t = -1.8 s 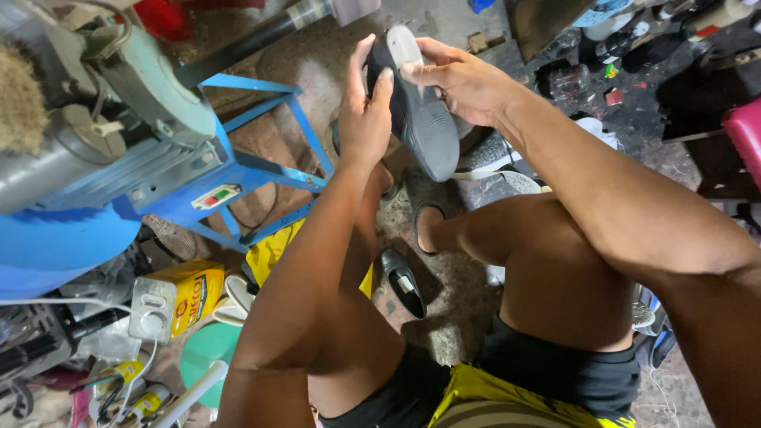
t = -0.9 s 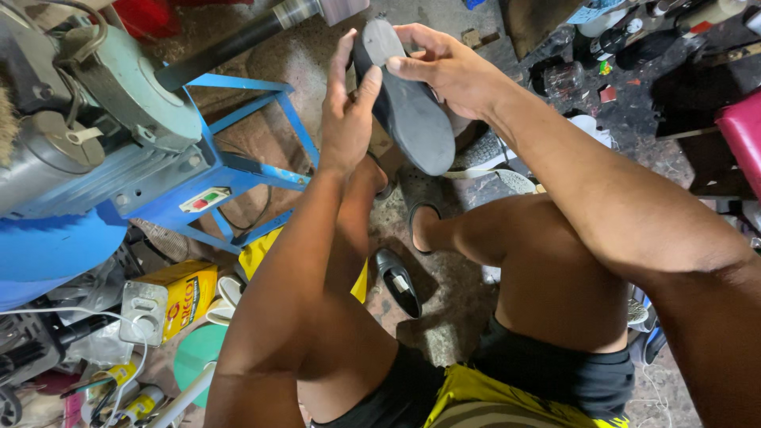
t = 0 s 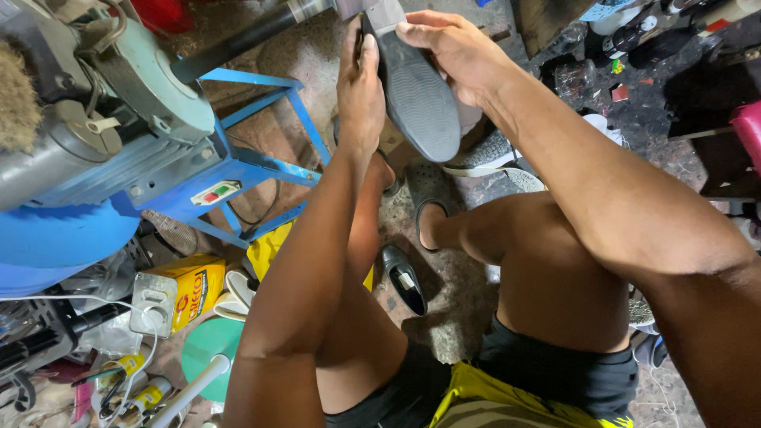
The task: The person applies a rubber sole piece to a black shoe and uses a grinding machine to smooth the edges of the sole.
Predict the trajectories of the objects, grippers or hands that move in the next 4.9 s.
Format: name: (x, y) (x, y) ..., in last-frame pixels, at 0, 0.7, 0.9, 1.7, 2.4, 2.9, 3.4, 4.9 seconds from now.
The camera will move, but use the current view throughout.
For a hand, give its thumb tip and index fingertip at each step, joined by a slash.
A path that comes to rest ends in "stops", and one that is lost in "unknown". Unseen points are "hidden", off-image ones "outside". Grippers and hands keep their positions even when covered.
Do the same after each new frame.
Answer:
black shoe with ribbed rubber sole: (414, 81) (395, 65) (399, 68) (406, 82) (404, 75) (414, 104) (415, 74) (419, 72)
left hand: (365, 39)/(362, 16) (343, 28)/(348, 5) (347, 32)/(349, 7) (352, 45)/(357, 20) (351, 33)/(359, 10) (362, 61)/(365, 38) (363, 29)/(367, 8) (371, 36)/(363, 35)
right hand: (401, 27)/(393, 24) (386, 24)/(377, 17) (387, 26)/(382, 19) (397, 48)/(387, 14) (397, 37)/(378, 7) (406, 65)/(393, 35) (414, 34)/(395, 5) (422, 94)/(408, 15)

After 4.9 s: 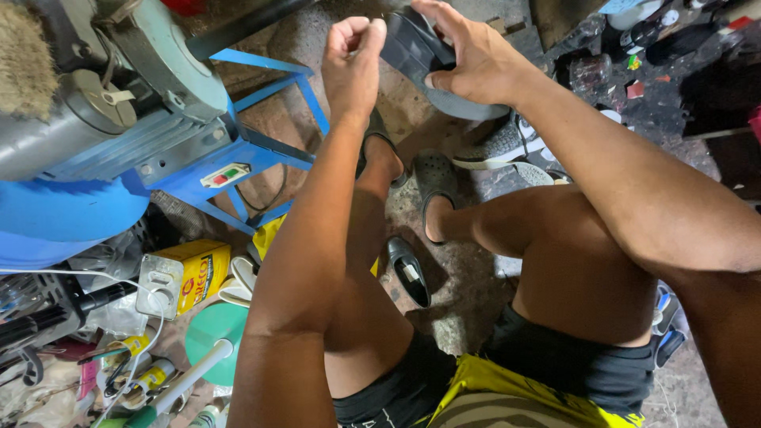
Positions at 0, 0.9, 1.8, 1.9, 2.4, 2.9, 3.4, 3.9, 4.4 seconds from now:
black shoe with ribbed rubber sole: (428, 62) (425, 68) (412, 77) (406, 84) (397, 71) (399, 69) (407, 66) (413, 59) (412, 50)
left hand: (380, 25)/(372, 24) (402, 38)/(405, 29) (399, 54)/(396, 24) (397, 53)/(394, 27) (378, 21)/(387, 32) (384, 43)/(380, 18) (400, 53)/(392, 16) (404, 64)/(390, 23) (403, 46)/(391, 5)
right hand: (431, 84)/(418, 3) (405, 75)/outside (414, 31)/outside (415, 20)/outside outside/(413, 15) (424, 13)/(415, 14) (425, 26)/(421, 10) (419, 54)/(423, 22) (417, 32)/(422, 14)

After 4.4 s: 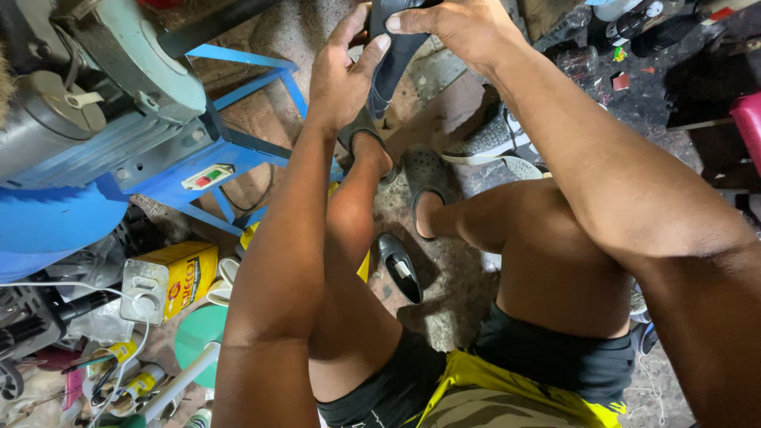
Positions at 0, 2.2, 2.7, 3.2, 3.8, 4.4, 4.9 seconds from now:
black shoe with ribbed rubber sole: (395, 48) hidden hidden hidden hidden (476, 289) (476, 289)
black shoe with ribbed rubber sole: (400, 267) (400, 267) (400, 267) (400, 267) (446, 248) (721, 129) (435, 90)
left hand: (385, 43)/(372, 2) (336, 64)/(325, 71) (383, 120)/(370, 118) (394, 103)/(383, 104) (399, 105)/(392, 100) (601, 187)/(627, 39) (406, 66)/(405, 88)

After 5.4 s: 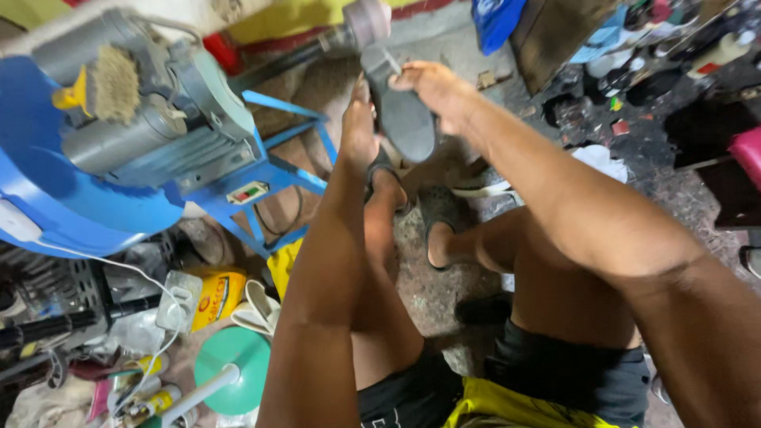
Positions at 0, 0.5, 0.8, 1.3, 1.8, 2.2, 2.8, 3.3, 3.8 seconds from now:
right hand: (392, 83)/(387, 81) (400, 69)/(392, 77) (400, 61)/(391, 69) (397, 57)/(391, 64) (399, 64)/(391, 72) (403, 71)/(397, 77) (400, 94)/(388, 81) (385, 72)/(381, 74) (392, 63)/(389, 71)

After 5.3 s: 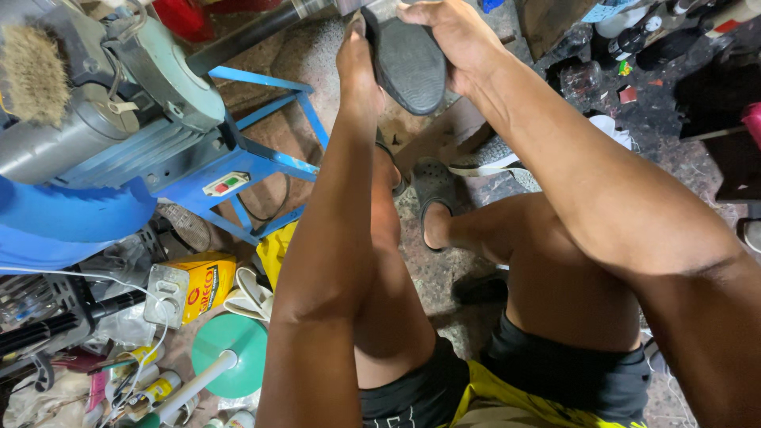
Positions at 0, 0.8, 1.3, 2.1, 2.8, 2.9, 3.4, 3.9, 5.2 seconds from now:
black shoe with ribbed rubber sole: (405, 57) (406, 58) (411, 65) (401, 53) (402, 60) (403, 65) (408, 75) (396, 61) (401, 64)
left hand: (355, 23)/(369, 14) (355, 20)/(366, 12) (358, 25)/(369, 13) (346, 14)/(361, 10) (349, 18)/(368, 12) (350, 19)/(367, 10) (348, 29)/(360, 11) (340, 24)/(353, 13) (344, 20)/(363, 13)
right hand: (403, 7)/(399, 14) (404, 8)/(399, 15) (411, 16)/(404, 26) (400, 8)/(396, 15) (403, 12)/(398, 20) (402, 15)/(399, 22) (404, 30)/(396, 25) (392, 16)/(391, 18) (401, 17)/(397, 25)

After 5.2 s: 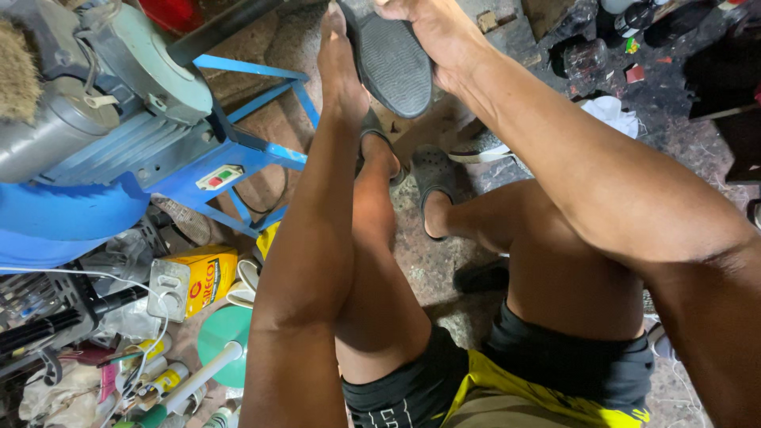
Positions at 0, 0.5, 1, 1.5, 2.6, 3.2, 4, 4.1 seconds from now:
black shoe with ribbed rubber sole: (389, 55) (383, 54) (381, 50) (387, 64) (388, 74) (384, 49) (395, 42) (399, 42)
left hand: (329, 10)/(350, 3) (327, 15)/(348, 4) (323, 13)/outside (329, 31)/outside (335, 28)/(343, 3) (327, 6)/(352, 12) outside/(360, 3) outside
right hand: (384, 5)/(381, 13) (376, 8)/(377, 10) outside/(371, 8) (380, 16)/(372, 9) (382, 43)/(370, 26) outside/(372, 6) outside outside

